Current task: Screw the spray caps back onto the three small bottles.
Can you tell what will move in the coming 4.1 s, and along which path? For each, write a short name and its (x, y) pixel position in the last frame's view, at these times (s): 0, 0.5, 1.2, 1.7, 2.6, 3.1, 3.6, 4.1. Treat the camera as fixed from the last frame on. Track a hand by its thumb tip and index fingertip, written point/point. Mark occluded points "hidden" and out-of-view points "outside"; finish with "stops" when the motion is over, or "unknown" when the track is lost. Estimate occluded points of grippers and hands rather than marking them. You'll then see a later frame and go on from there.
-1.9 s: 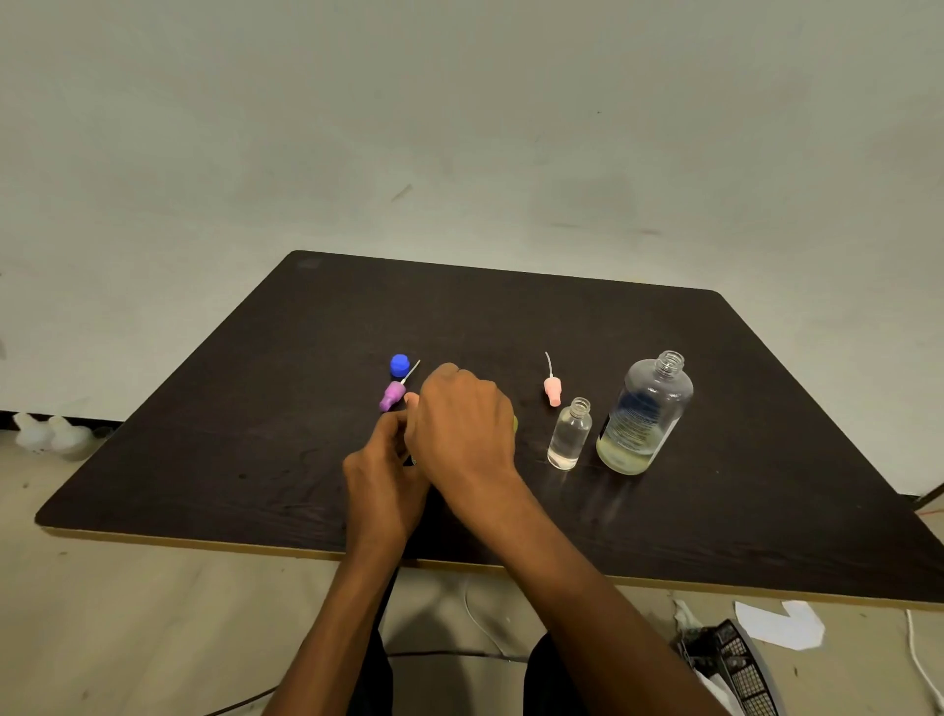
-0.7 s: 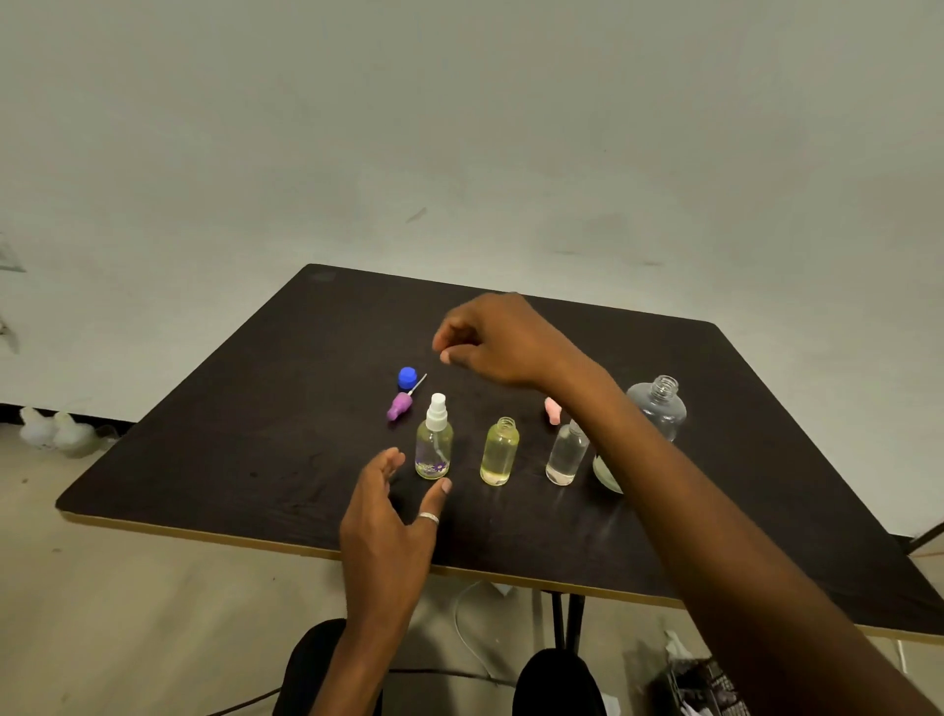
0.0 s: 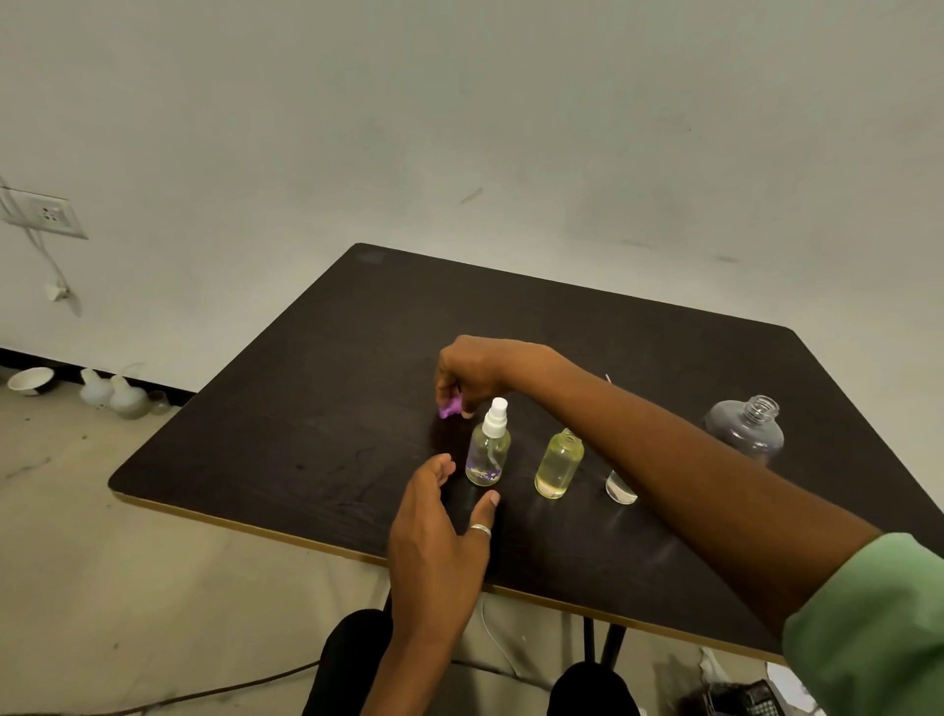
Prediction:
purple spray cap: (453, 404) (580, 310) (598, 386) (581, 429) (586, 417) (579, 428) (583, 423) (581, 433)
left hand: (494, 493)/(452, 452) (602, 499)/(553, 430) (587, 477)/(563, 437) (588, 476)/(568, 440) (587, 473)/(566, 446) (587, 476)/(567, 439) (588, 475)/(569, 455) (587, 476)/(568, 444)
right hand: (466, 405)/(445, 401) (573, 329)/(560, 299) (595, 405)/(574, 381) (586, 438)/(562, 429) (549, 431)/(596, 428) (577, 438)/(558, 426) (546, 420)/(605, 430) (582, 448)/(554, 433)

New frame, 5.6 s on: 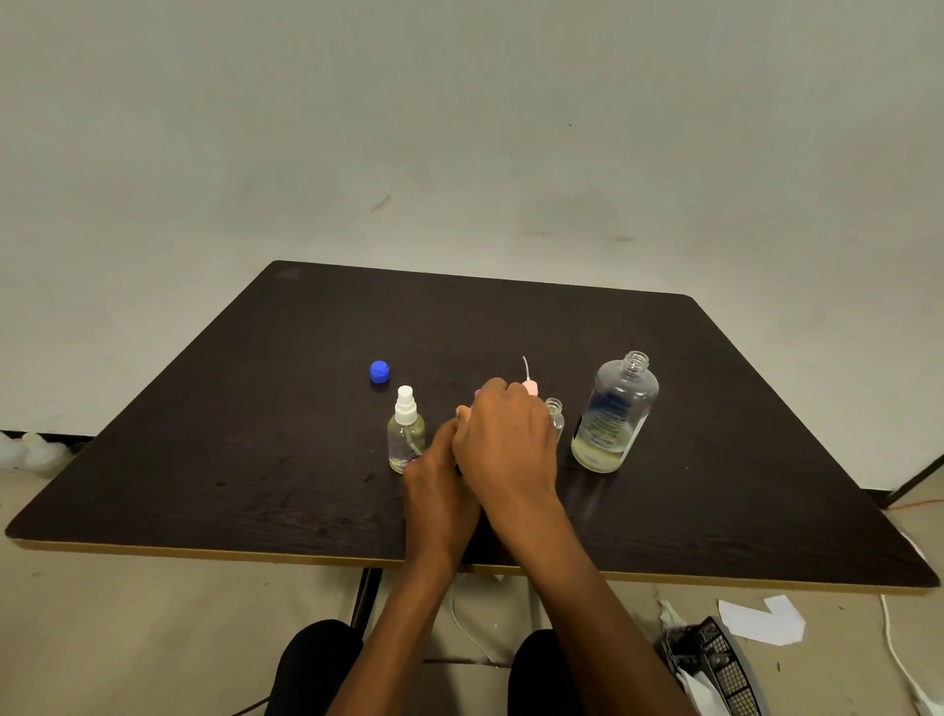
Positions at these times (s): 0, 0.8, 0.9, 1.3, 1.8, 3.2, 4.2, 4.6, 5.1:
light pink spray cap: (529, 387) (529, 387) (529, 387) (529, 387) (532, 403) (561, 383) (554, 406) (548, 423) (554, 407)
left hand: (481, 455)/(473, 438) (555, 517)/(514, 461) (572, 496)/(528, 439) (569, 444)/(528, 405) (559, 458)/(535, 428) stops
right hand: (465, 399)/(485, 400) (532, 329)/(540, 342) (534, 331)/(536, 340) (521, 348)/(528, 350) (520, 388)/(525, 379) (566, 395)/(541, 388) (522, 414)/(568, 417) (519, 398)/(569, 410) (530, 414)/(555, 416)

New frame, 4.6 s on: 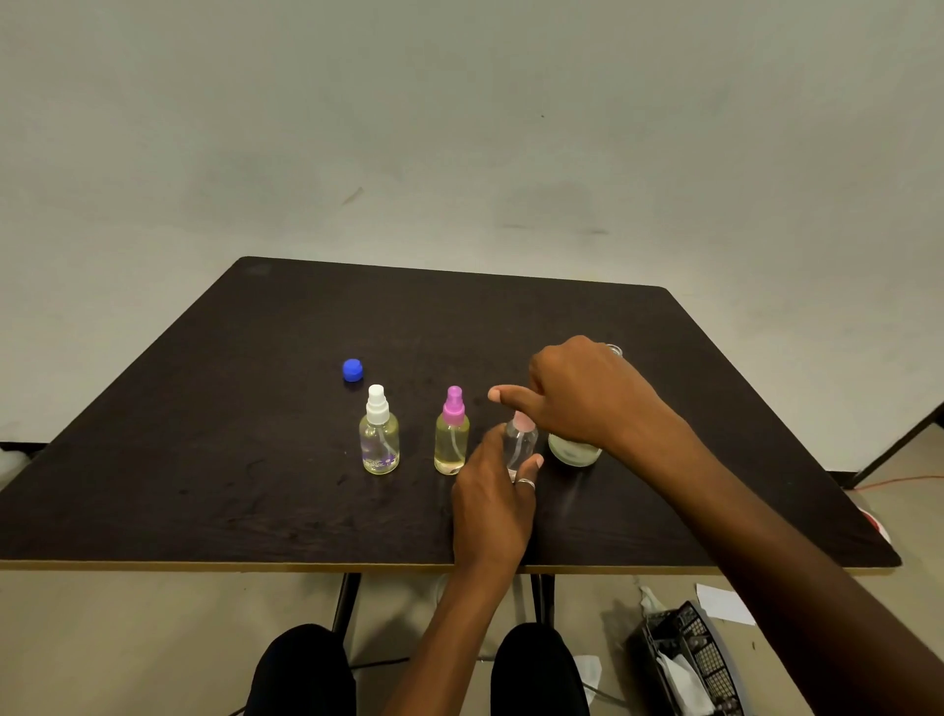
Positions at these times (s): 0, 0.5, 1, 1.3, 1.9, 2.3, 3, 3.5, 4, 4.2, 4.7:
light pink spray cap: (522, 419) (528, 403) (525, 415) (524, 413) (522, 414) (526, 412) (527, 403) stops
left hand: (536, 454)/(517, 427) (536, 456)/(516, 428) (537, 455)/(516, 426) (536, 456)/(514, 426) (532, 458)/(516, 425) (534, 459)/(520, 419) (520, 461)/(514, 417) (528, 458)/(518, 415) (535, 474)/(496, 428) (529, 502)/(509, 462) (425, 497)/(403, 520)
right hand: (493, 394)/(543, 405) (505, 410)/(530, 412) (502, 405)/(518, 398) (528, 413)/(514, 412) (522, 421)/(522, 408) (519, 422)/(508, 413) (527, 410)/(521, 398) (521, 408)/(524, 401) (507, 386)/(527, 355) (488, 368)/(508, 339) (398, 363)/(402, 358)

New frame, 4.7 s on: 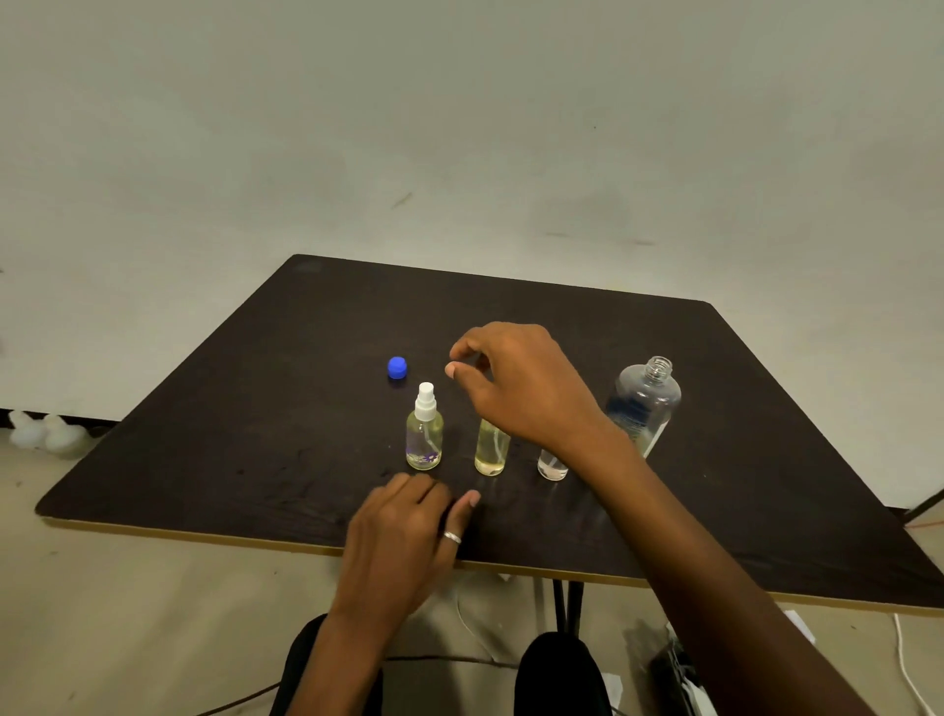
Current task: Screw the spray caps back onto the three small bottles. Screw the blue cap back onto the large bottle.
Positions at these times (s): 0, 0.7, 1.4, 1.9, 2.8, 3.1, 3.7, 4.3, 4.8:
blue screw cap: (397, 366) (393, 367) (386, 373) (405, 348) (627, 321) (669, 343) (673, 365) stops
left hand: (468, 494)/(445, 515) (399, 459)/(381, 420) (399, 460)/(380, 421) (402, 460)/(380, 422) (654, 387)/(604, 337) (701, 406)/(631, 353) (706, 408)/(653, 369) (707, 415)/(649, 364) (704, 416)/(660, 365)
right hand: (452, 362)/(454, 357) (402, 368)/(382, 352) (396, 375)/(389, 366) (414, 355)/(399, 343) (630, 332)/(606, 313) (679, 353)/(652, 338) (688, 368)/(655, 360) (678, 373)/(665, 359) (647, 352)/(714, 364)

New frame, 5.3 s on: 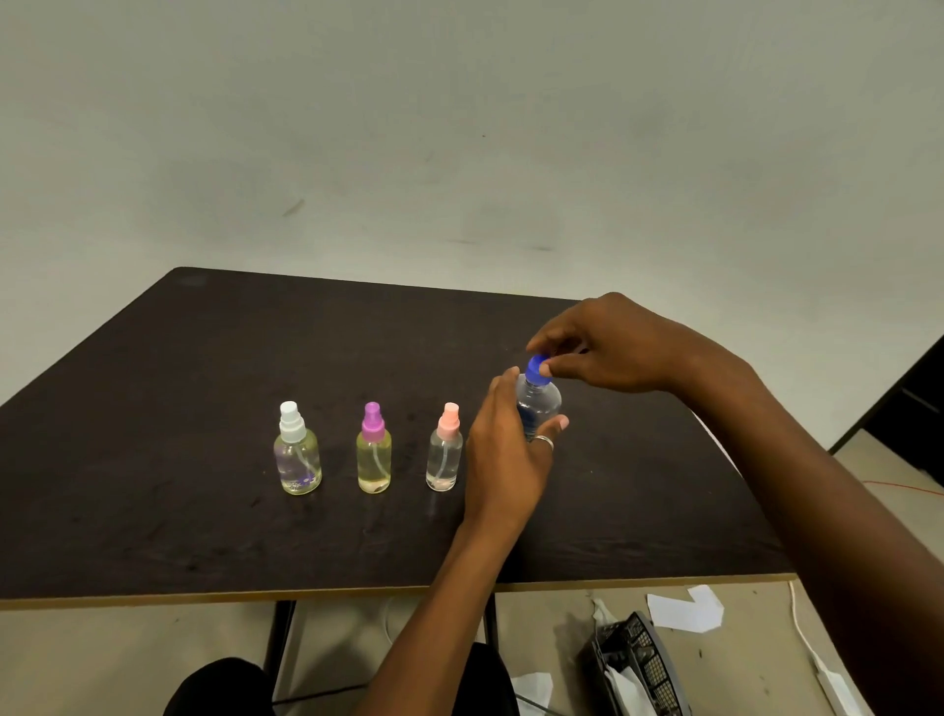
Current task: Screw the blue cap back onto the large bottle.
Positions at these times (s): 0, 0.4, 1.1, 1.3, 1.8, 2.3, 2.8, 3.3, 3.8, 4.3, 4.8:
right hand: (542, 365)/(527, 352) (533, 364)/(538, 365) (524, 359)/(540, 360) (540, 368)/(521, 358) (514, 355)/(563, 380) (537, 363)/(533, 356) (523, 367)/(548, 378) (511, 346)/(570, 375) (542, 369)/(520, 361) (530, 365)/(535, 369) (530, 372)/(539, 372)

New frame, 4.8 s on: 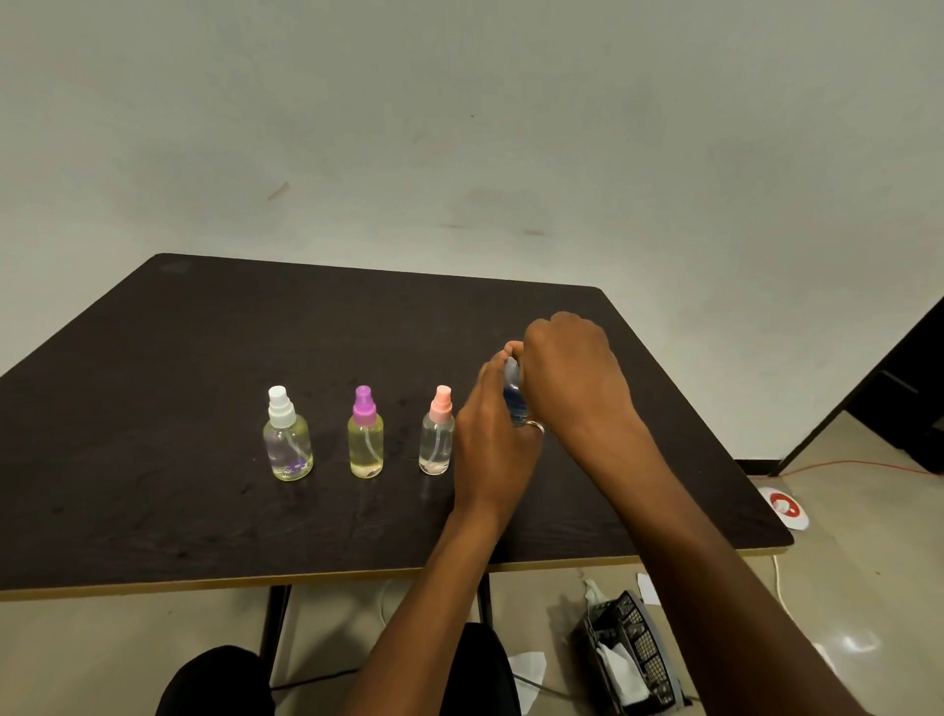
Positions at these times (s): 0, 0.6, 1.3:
left hand: (539, 406)/(515, 357) (539, 407)/(515, 362) (477, 388)/(443, 332)
right hand: (523, 353)/(532, 353) (523, 364)/(539, 360) (507, 345)/(539, 333)

